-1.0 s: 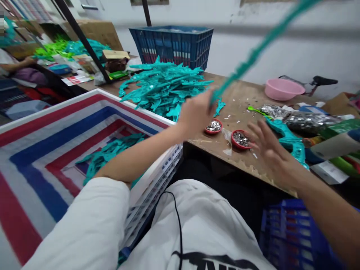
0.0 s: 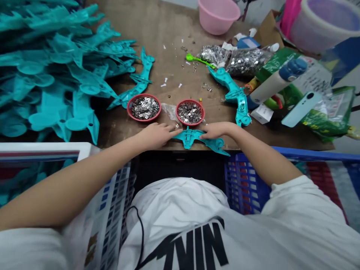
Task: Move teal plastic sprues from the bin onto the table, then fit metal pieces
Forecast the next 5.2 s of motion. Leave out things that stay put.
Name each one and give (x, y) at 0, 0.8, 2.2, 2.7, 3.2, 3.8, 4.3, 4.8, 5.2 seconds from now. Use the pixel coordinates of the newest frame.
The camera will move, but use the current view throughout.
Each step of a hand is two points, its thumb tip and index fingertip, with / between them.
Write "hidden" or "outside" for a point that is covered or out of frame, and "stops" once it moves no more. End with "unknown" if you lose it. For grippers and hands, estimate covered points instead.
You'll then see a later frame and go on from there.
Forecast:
teal plastic bow-shaped part: (188, 137) (185, 134) (171, 137) (169, 136) (169, 136) (169, 136) (170, 136) (173, 141) (173, 141)
small metal contact piece: hidden hidden hidden hidden hidden hidden (161, 110) (176, 122) (181, 127)
left hand: (166, 137)/(182, 131) (169, 135)/(175, 132) (159, 115)/(158, 112) (153, 112)/(154, 108) (156, 107)/(147, 103) (158, 103)/(155, 98) (172, 109)/(161, 103) (181, 122)/(178, 117) (184, 133)/(185, 126)
right hand: (197, 136)/(205, 133) (205, 109)/(202, 106) (189, 135)/(189, 133) (187, 134)/(187, 131) (188, 133)/(188, 132) (187, 133)/(188, 132) (191, 133)/(189, 134) (182, 129)/(173, 125) (183, 126)/(180, 126)

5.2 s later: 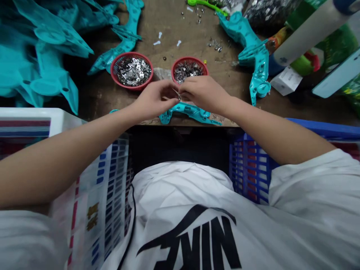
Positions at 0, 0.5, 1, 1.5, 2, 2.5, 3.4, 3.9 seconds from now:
small metal contact piece: (178, 96) (182, 103) hidden hidden hidden hidden hidden hidden
left hand: (181, 103)/(183, 96) (177, 116)/(181, 108) (175, 113)/(179, 108) (175, 113)/(178, 109) (175, 113)/(177, 110) (173, 114)/(177, 110) (175, 115)/(179, 107) (175, 116)/(180, 107)
right hand: (180, 95)/(177, 96) (184, 104)/(182, 104) (180, 113)/(180, 107) (181, 113)/(180, 109) (180, 114)/(180, 111) (180, 104)/(180, 103) (183, 101)/(180, 99) (185, 109)/(184, 113)

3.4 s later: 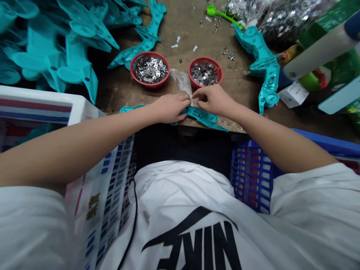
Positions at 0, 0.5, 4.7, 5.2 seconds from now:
teal plastic bow-shaped part: (181, 112) (182, 112) (186, 106) (187, 106)
left hand: (184, 115)/(188, 108) (185, 116)/(189, 108) (187, 109)/(197, 106) (188, 107)/(199, 105)
right hand: (195, 102)/(191, 100) (196, 110)/(193, 114) unknown

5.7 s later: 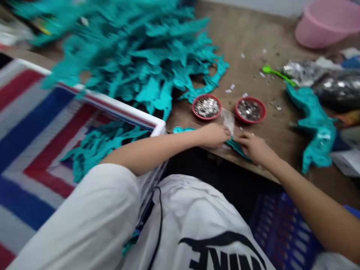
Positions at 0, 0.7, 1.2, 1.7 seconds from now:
right hand: (240, 144)/(230, 145) (237, 143)/(236, 143) (236, 145)/(235, 144) (254, 129)/(259, 129)

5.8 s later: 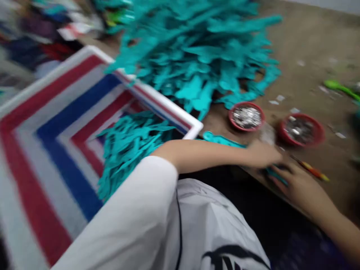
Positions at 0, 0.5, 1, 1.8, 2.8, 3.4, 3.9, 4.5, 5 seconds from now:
teal plastic bow-shaped part: (260, 159) (252, 159) (249, 155) (352, 128) (341, 135) (329, 112) stops
teal plastic bow-shaped part: (260, 84) (260, 84) (260, 84) (260, 84) (264, 87) outside (275, 166) (274, 161) (274, 161)
left hand: (266, 158)/(266, 160) (265, 158)/(262, 156) (266, 145)/(263, 144) (281, 146)/(267, 143) (258, 103)/(251, 96) outside (239, 242)/(237, 228) (315, 207)/(274, 191) (232, 241)/(232, 225)
right hand: (265, 173)/(258, 164) (268, 176)/(265, 166) (267, 175)/(266, 163) (333, 154)/(352, 144) (342, 148)/(341, 137) outside (292, 182)/(275, 163) (310, 144)/(306, 140) (299, 123)/(300, 122)

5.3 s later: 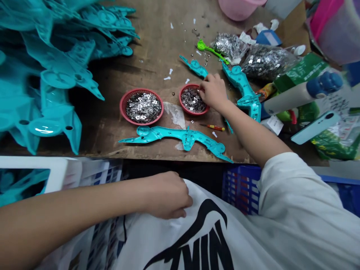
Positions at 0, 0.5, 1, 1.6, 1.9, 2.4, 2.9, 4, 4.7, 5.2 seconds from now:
teal plastic bow-shaped part: (188, 138) (188, 138) (187, 137) (184, 142) (184, 139) (183, 138) (182, 138) (178, 138) (174, 141) (184, 150)
left hand: (180, 214)/(176, 208) (179, 185)/(177, 183) (186, 159)/(188, 156) unknown
right hand: (195, 91)/(198, 89) (192, 94)/(198, 91) (198, 90)/(203, 88) (196, 127)/(194, 126) (202, 136)/(199, 136) (198, 132)/(204, 132) (201, 137)/(205, 134) (201, 140)/(197, 140) (199, 144)/(195, 142) (187, 131)/(181, 120)

